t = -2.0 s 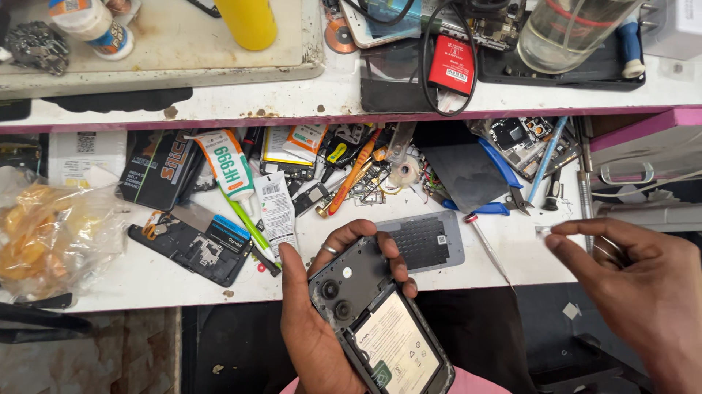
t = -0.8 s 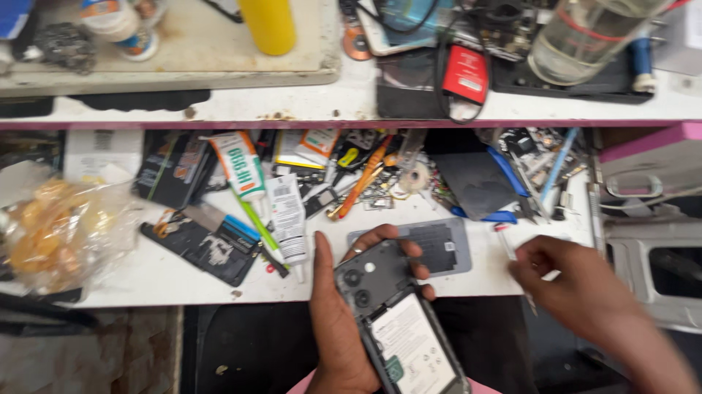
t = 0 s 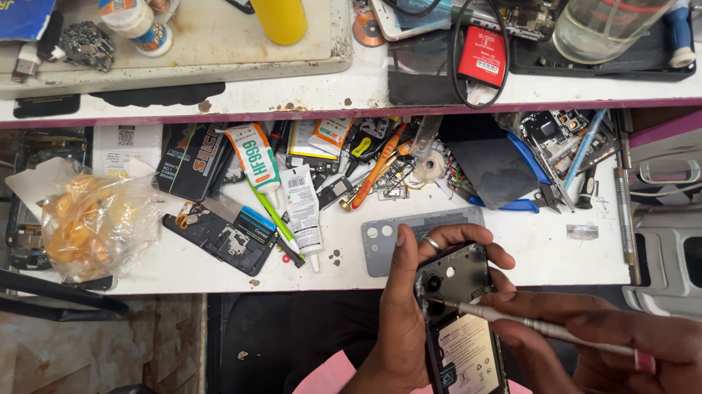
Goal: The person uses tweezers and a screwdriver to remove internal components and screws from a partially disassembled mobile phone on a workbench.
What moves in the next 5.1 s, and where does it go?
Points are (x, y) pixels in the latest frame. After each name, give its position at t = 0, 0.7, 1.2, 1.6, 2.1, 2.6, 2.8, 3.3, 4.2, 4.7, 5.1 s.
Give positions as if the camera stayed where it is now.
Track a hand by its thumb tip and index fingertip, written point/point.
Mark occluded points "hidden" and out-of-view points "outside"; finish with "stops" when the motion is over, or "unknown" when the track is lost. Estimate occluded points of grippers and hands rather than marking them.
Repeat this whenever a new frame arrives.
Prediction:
opened black smartphone: (463, 326) (451, 327) (445, 329) (442, 326) (439, 326) (442, 327) (438, 328) (413, 341) (424, 334) (374, 333) (384, 323)
silver screwdriver with red cap: (543, 328) (510, 297) (506, 286) (504, 287) (496, 279) (492, 272) (507, 263) (526, 225) (517, 220) (560, 236) (497, 308)
left hand: (394, 226)/(484, 239) (368, 232)/(466, 240) (365, 232)/(457, 244) (367, 226)/(458, 238) (363, 225)/(453, 236) (364, 225)/(450, 236) (361, 225)/(448, 238) (349, 242)/(419, 230) (364, 234)/(432, 226) (306, 236)/(390, 231) (305, 233)/(383, 221)
right hand: (530, 308)/(526, 291) (493, 313)/(543, 282) (490, 284)/(518, 269) (496, 304)/(528, 275) (496, 292)/(522, 262) (472, 278)/(513, 245) (490, 261)/(534, 230) (512, 226)/(554, 204) (506, 223)/(538, 199) (547, 229)/(590, 214) (470, 313)/(468, 302)

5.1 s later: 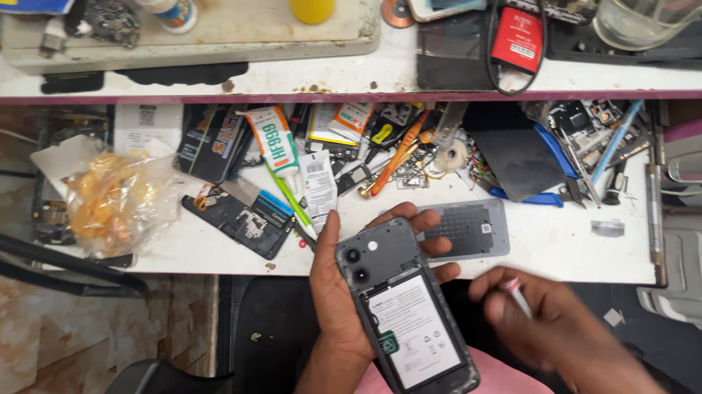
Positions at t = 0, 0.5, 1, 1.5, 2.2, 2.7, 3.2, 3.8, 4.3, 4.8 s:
opened black smartphone: (406, 312) (410, 304) (500, 311) (460, 347) (452, 334) (454, 333) (445, 329) (447, 327) (445, 322) (446, 320)
silver screwdriver with red cap: (521, 303) (526, 320) (680, 277) (608, 255) (614, 324) (597, 305) (572, 276) (576, 261) stops
left hand: (327, 216)/(410, 208) (293, 241)/(393, 187) (319, 268)/(455, 250) (412, 282)/(515, 302) (388, 264)/(494, 259) (397, 274)/(483, 258) (387, 267)/(472, 251) (393, 265)/(476, 249) (386, 255)/(474, 243) (386, 254)/(474, 239)
right hand: (491, 307)/(488, 296) (472, 332)/(471, 314) (586, 264)/(607, 219) (612, 187)/(597, 193) (611, 306)/(595, 300) (578, 288)/(617, 291) (564, 292)/(608, 261) (567, 268)/(609, 231) (567, 249)/(607, 229) (557, 252)/(608, 235)

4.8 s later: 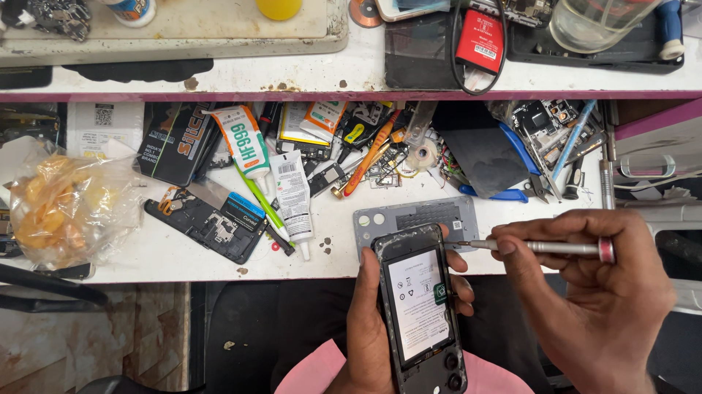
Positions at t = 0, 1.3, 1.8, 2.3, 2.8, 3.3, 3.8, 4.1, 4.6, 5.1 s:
silver screwdriver with red cap: (532, 247) (527, 233) (543, 241) (535, 248) (536, 234) (527, 235) (525, 233) (521, 230) (522, 231) (537, 226)
left hand: (359, 250)/(442, 232) (359, 245)/(441, 232) (360, 248)/(451, 235) (373, 261)/(440, 223) (370, 252)/(442, 225) (371, 248)/(444, 226) stops
right hand: (518, 239)/(561, 221) (529, 234)/(555, 217) (547, 237)/(567, 222) (530, 243)/(562, 234) (523, 237)/(548, 227) (520, 247)/(547, 230) (521, 243)/(547, 227) (521, 240)/(535, 218) (518, 240)/(545, 217) (526, 223)/(565, 208)

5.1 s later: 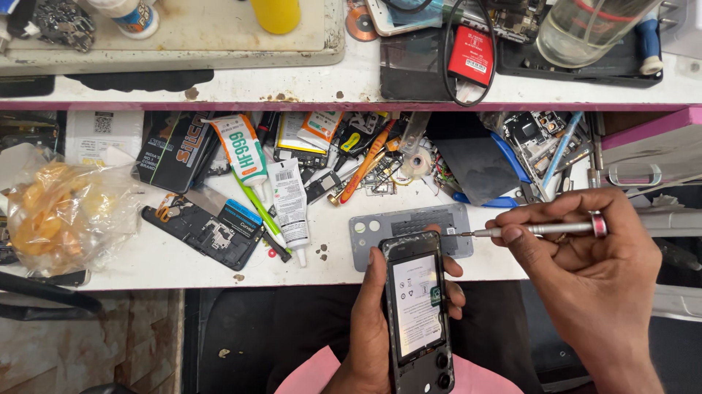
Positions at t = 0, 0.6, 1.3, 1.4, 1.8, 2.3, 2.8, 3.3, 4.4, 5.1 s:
silver screwdriver with red cap: (529, 230) (494, 229) (510, 248) (501, 248) (497, 258) (497, 245) (496, 248) (499, 249) (513, 237) (508, 242)
left hand: (368, 249)/(438, 233) (369, 232)/(448, 230) (373, 237)/(432, 212) (373, 238)/(434, 213) (379, 243)/(427, 215) (379, 242)/(432, 220) (379, 242)/(435, 220) (384, 240)/(437, 219) (381, 238)/(439, 216) (386, 242)/(442, 221)
right hand: (518, 227)/(555, 212) (485, 232)/(508, 214) (490, 246)/(521, 234) (485, 247)/(513, 235) (483, 250)/(513, 251) (478, 249)/(505, 238) (490, 261)/(505, 239) (493, 262)/(506, 245) (502, 240)/(528, 215) (499, 245)/(520, 234)

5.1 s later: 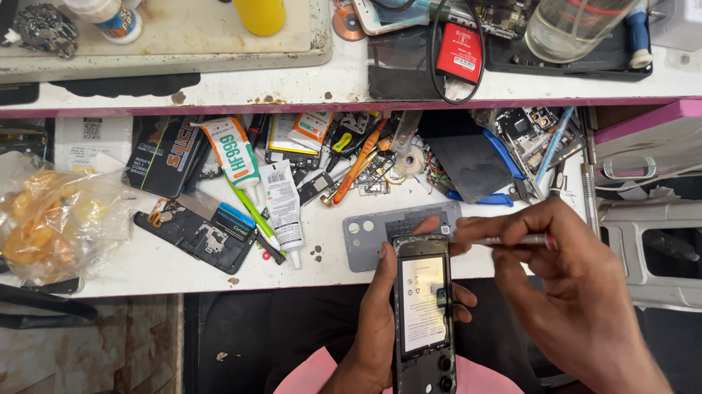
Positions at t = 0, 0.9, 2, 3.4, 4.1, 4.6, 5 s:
opened black smartphone: (424, 314) (418, 313) (418, 312) (418, 313) (409, 315) (411, 300) (418, 312)
silver screwdriver with red cap: (499, 241) (498, 236) (501, 243) (493, 242) (514, 226) (493, 225) (506, 255)
left hand: (378, 243)/(435, 221) (378, 239)/(435, 219) (374, 240)/(433, 219) (375, 241)/(430, 221) (365, 241)/(422, 218) (371, 228)/(433, 219) (377, 236)/(438, 216)
right hand: (490, 244)/(511, 233) (495, 253)/(510, 230) (488, 245)/(507, 225) (482, 246)/(502, 230) (505, 230)/(528, 213) (490, 228)/(508, 214) (499, 253)/(523, 240)

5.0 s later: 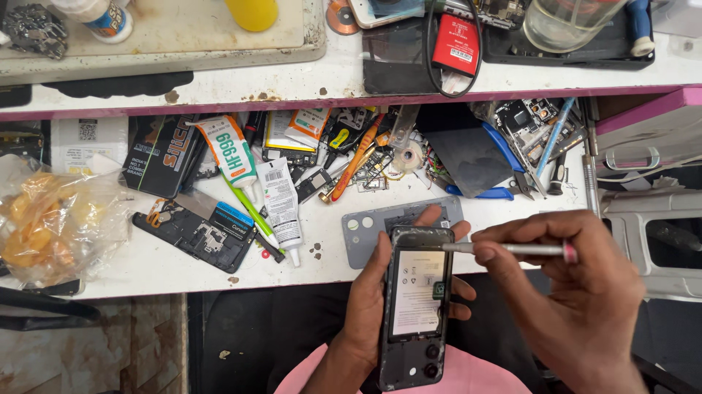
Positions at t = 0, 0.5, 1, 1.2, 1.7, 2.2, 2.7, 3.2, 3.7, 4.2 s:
silver screwdriver with red cap: (505, 248) (493, 254) (480, 261) (498, 256) (493, 251) (492, 255) (492, 253) (493, 247) (498, 245) (524, 236)
left hand: (374, 231)/(436, 209) (377, 237)/(435, 209) (379, 240)/(421, 210) (386, 240)/(432, 211) (388, 243)/(438, 220) (388, 238)/(436, 219) (388, 240)/(438, 223) (386, 239)/(438, 223) (389, 238)/(445, 224) (383, 237)/(437, 218)
right hand: (497, 247)/(522, 233) (483, 248)/(511, 237) (461, 281)/(476, 268) (485, 257)/(510, 244) (483, 252)/(499, 246) (481, 268)/(494, 262) (483, 267)/(501, 249) (482, 255)/(508, 241) (491, 250)/(518, 226) (515, 236)/(546, 218)

